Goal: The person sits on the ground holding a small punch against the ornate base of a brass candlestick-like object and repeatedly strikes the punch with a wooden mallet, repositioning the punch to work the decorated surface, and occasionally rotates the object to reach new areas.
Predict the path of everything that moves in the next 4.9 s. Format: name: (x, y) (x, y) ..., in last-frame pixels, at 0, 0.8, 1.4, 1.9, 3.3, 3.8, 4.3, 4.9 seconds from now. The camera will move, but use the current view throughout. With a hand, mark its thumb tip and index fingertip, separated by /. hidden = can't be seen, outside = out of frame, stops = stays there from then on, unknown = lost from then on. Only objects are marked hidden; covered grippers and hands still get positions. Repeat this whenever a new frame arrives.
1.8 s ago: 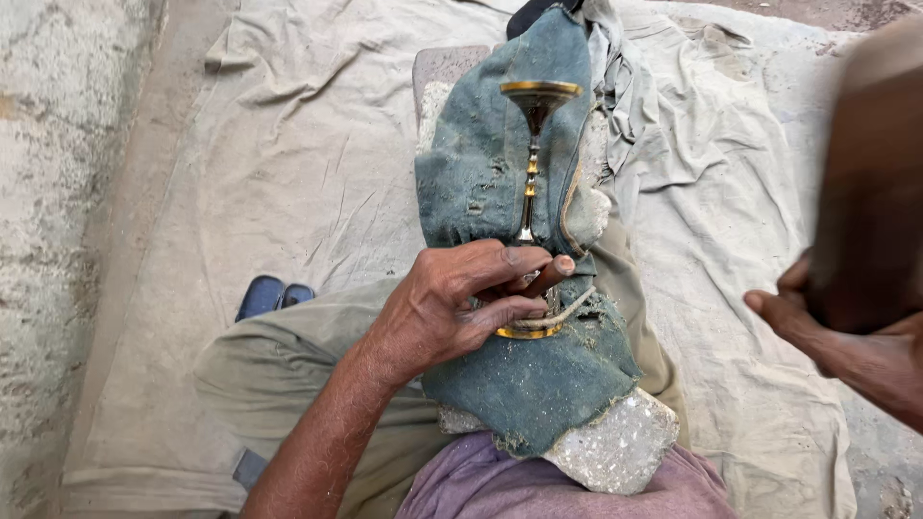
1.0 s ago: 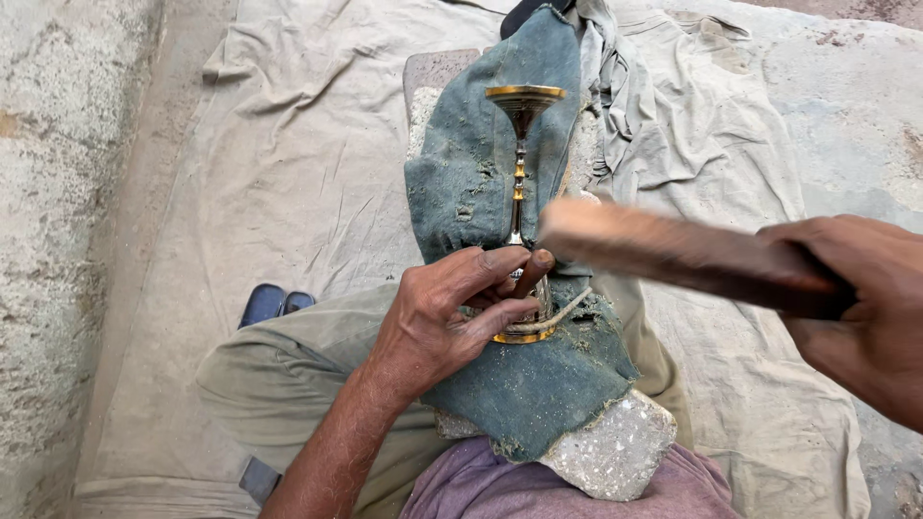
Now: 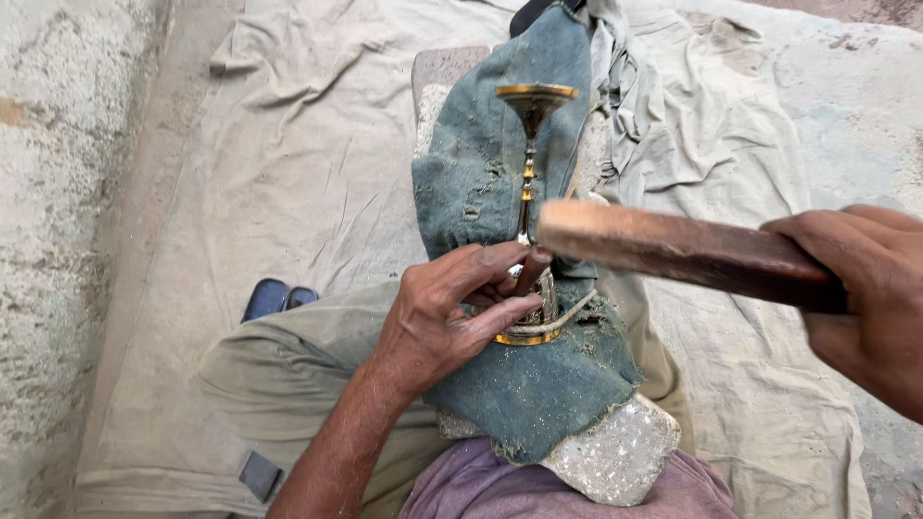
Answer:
dark wooden mallet stick: (689, 254) (711, 223) (682, 234) (699, 223) (707, 107) (643, 132) (654, 160) (639, 179)
small brown engraving punch: (528, 275) (524, 272) (522, 274) (525, 277) (499, 261) stops
left hand: (536, 307)/(534, 243) (532, 305)/(526, 245) (532, 308)/(529, 245) (532, 308)/(531, 247) (519, 292)/(498, 233) (516, 292)/(499, 234) (520, 288)/(504, 230) (516, 295)/(500, 236)
right hand: (801, 289)/(762, 246) (799, 280)/(765, 233) (805, 272)/(772, 230) (791, 264)/(775, 222) (749, 202)/(748, 145) (759, 238)/(737, 186) (754, 239)/(738, 192) (736, 233)/(714, 179)

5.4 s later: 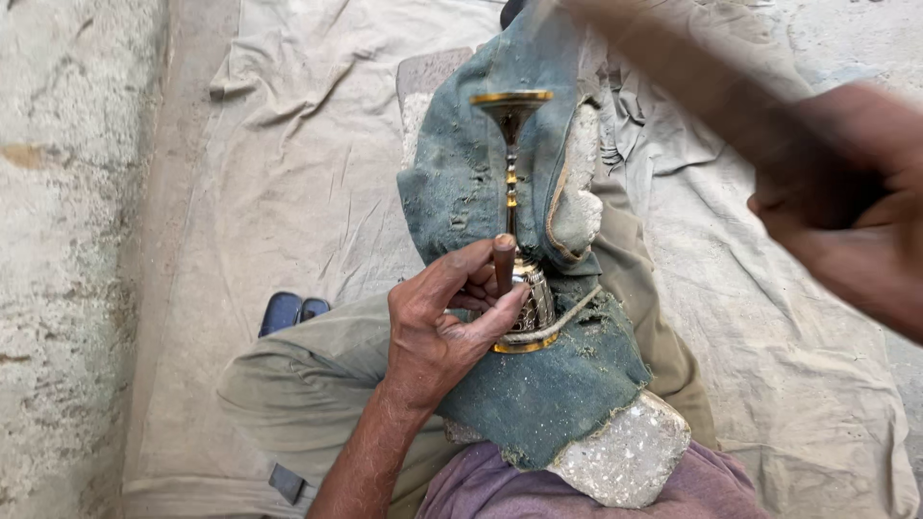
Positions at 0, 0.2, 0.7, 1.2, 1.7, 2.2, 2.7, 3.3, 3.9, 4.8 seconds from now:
dark wooden mallet stick: (721, 98) (659, 212) (850, 96) (712, 150) (743, 131) (860, 119) (667, 91) (645, 169) (532, 143) (584, 10)
small brown engraving punch: (503, 267) (503, 271) (507, 266) (508, 261) (525, 269) (488, 254) (486, 259) (492, 251) (437, 268) (461, 248)
left hand: (519, 293)/(502, 241) (522, 295)/(504, 244) (523, 291)/(506, 239) (527, 291)/(507, 232) (533, 301)/(520, 245) (512, 285)/(489, 225) (518, 283)/(488, 236) (516, 280)/(493, 221) (482, 270)/(452, 271) (501, 268)/(473, 243)
right hand: (755, 190)/(762, 140) (788, 227)/(746, 186) (762, 216)/(769, 197) (789, 230)/(779, 174) (757, 242)/(756, 206) (738, 237)/(758, 214) (744, 175)/(726, 124) (791, 209)/(765, 170) (718, 122)/(658, 71) (619, 86)/(584, 41)

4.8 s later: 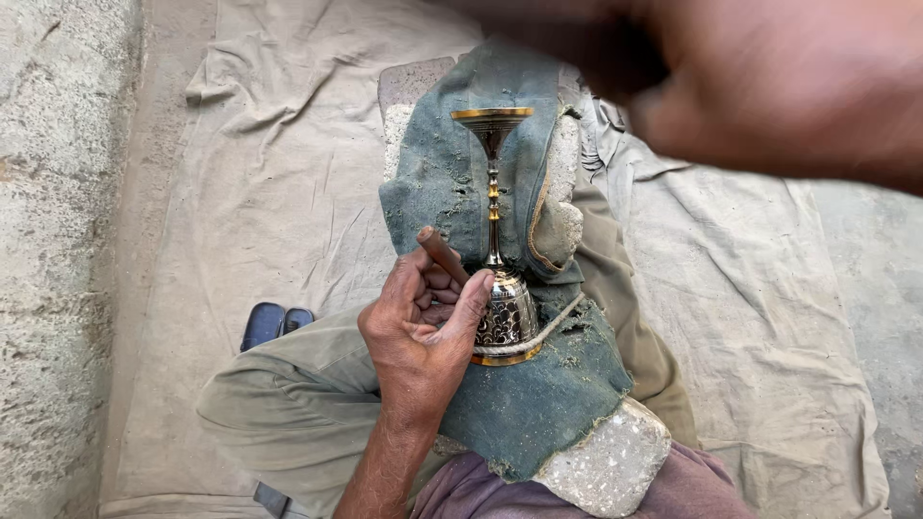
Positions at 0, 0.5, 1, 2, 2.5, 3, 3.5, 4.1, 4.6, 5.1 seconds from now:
dark wooden mallet stick: (562, 26) (768, 123) (761, 283) (685, 341) (782, 261) (748, 220) (699, 251) (799, 182) (759, 186) (660, 231)
small brown engraving punch: (446, 258) (401, 260) (549, 304) (565, 328) (526, 267) (528, 273) (528, 266) (530, 266) (529, 263) (524, 258)
left hand: (486, 277)/(457, 252) (442, 271)/(422, 253) (541, 339)/(571, 283) (536, 350)/(586, 312) (526, 312)/(537, 239) (525, 319)/(537, 247) (529, 313)/(539, 240) (527, 308)/(526, 237) (528, 302)/(526, 234) (525, 301)/(529, 229)
right hand: (598, 101)/(563, 56) (683, 215)/(699, 154) (707, 379)/(721, 343) (676, 386)/(700, 373) (690, 359)/(699, 317) (715, 304)/(723, 274) (722, 309)/(721, 273) (711, 282)/(719, 247) (719, 293)/(721, 253) (721, 301)/(710, 257)

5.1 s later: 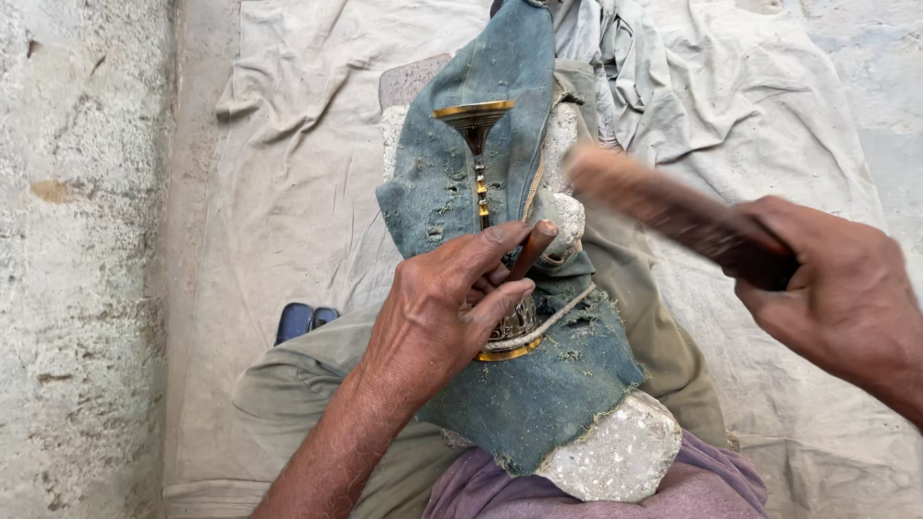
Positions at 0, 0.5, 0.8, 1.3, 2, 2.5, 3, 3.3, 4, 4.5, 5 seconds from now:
dark wooden mallet stick: (685, 216) (680, 221) (680, 215) (676, 226) (832, 171) (867, 264) (723, 282) (801, 246) (670, 301) (651, 301) (645, 304)
small brown engraving punch: (529, 252) (530, 252) (527, 250) (528, 253) (543, 279) (545, 279) (560, 287) (480, 251) (480, 292) (453, 272) (459, 386)
left hand: (533, 296)/(533, 222) (532, 294)/(525, 220) (531, 295)/(524, 222) (531, 293)/(522, 218) (542, 314)/(545, 246) (538, 315)/(548, 253) (542, 323)/(568, 267) (496, 289)/(485, 226) (537, 305)/(469, 289) (485, 297)/(458, 255) (490, 354)/(480, 334)
right hand: (755, 288)/(741, 241) (776, 279)/(752, 240) (776, 275)/(754, 244) (782, 267)/(757, 233) (735, 288)/(753, 259) (742, 284)/(766, 259) (739, 322)/(741, 290) (716, 323)/(731, 284) (651, 351)/(648, 312) (637, 346)/(630, 310) (634, 346)/(625, 310)

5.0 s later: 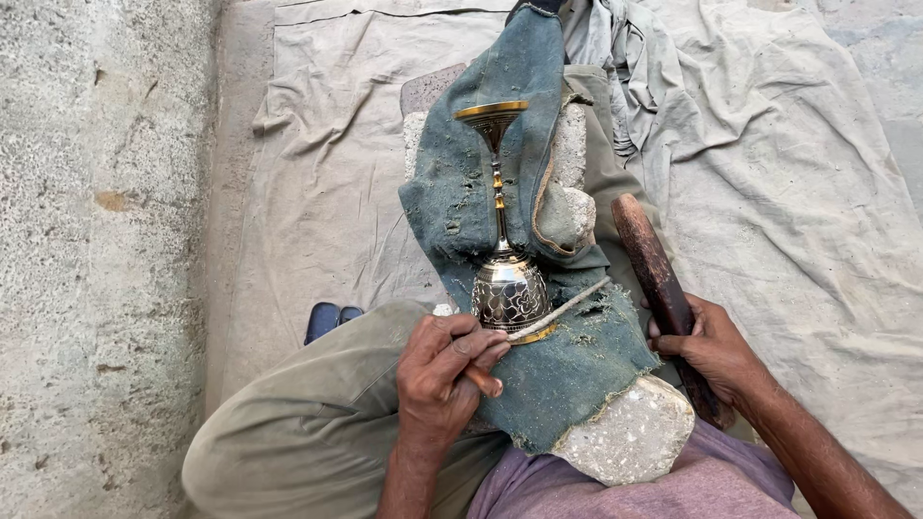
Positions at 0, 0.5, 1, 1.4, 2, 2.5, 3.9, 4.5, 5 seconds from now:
dark wooden mallet stick: (665, 303) (673, 299) (701, 302) (882, 246) (813, 274) (802, 294) (729, 288) (814, 175) (798, 63)
small brown engraving punch: (477, 376) (377, 350) (469, 302) (551, 285) (572, 282) (463, 298) (494, 269) (545, 266) (536, 261)
left hand: (507, 347)/(497, 326) (378, 375)/(383, 340) (483, 328)/(481, 292) (556, 313)/(557, 260) (562, 319)/(567, 262) (515, 320)/(486, 273) (518, 296)/(494, 248) (554, 306)/(545, 242) (553, 303)/(534, 237)
right hand: (654, 346)/(644, 310) (664, 345)/(650, 306) (683, 346)/(680, 309) (779, 361)/(799, 298) (794, 361)/(812, 322) (705, 427)/(724, 365) (703, 377)/(699, 292) outside/(889, 157) (812, 184)/(793, 133)

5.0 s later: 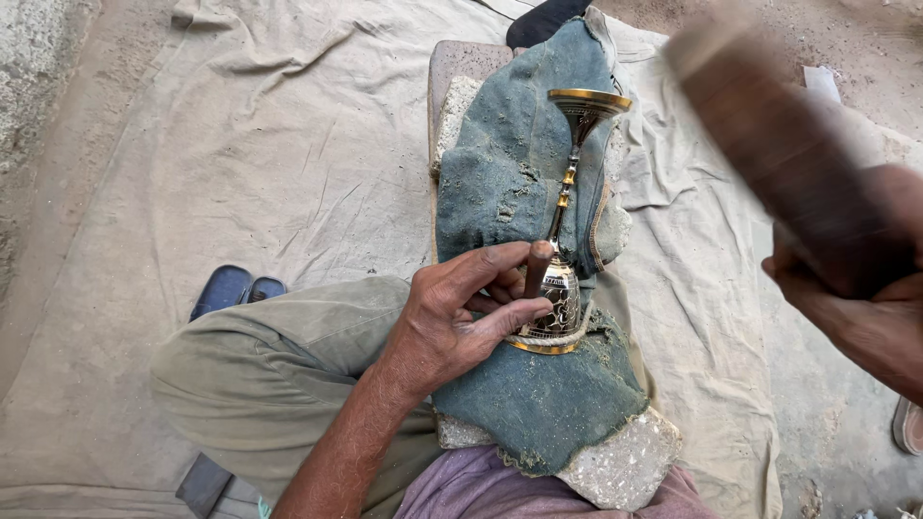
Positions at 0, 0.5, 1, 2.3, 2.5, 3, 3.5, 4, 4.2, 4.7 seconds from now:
dark wooden mallet stick: (786, 159) (775, 178) (680, 228) (699, 239) (695, 248) (805, 197) (746, 251) (851, 136) (853, 119) (602, 261)
small brown engraving punch: (535, 272) (533, 276) (529, 269) (548, 280) (552, 281) (557, 284) (560, 287) (524, 260) (531, 268) (478, 277)
left hand: (542, 317)/(540, 247) (546, 310)/(536, 251) (544, 308)/(527, 246) (552, 319)/(551, 255) (553, 318)/(552, 254) (552, 318)/(559, 257) (552, 319)/(560, 260) (537, 297)/(524, 232) (540, 302)/(527, 240) (481, 307)/(479, 250)
right hand: (769, 257)/(767, 213) (774, 269)/(779, 245) (775, 263)/(752, 206) (773, 291)/(763, 247) (769, 291)/(756, 245) (759, 279)/(763, 243) (773, 295)/(765, 260) (759, 248)/(774, 199) (772, 223)/(785, 161) (612, 330)/(608, 293)

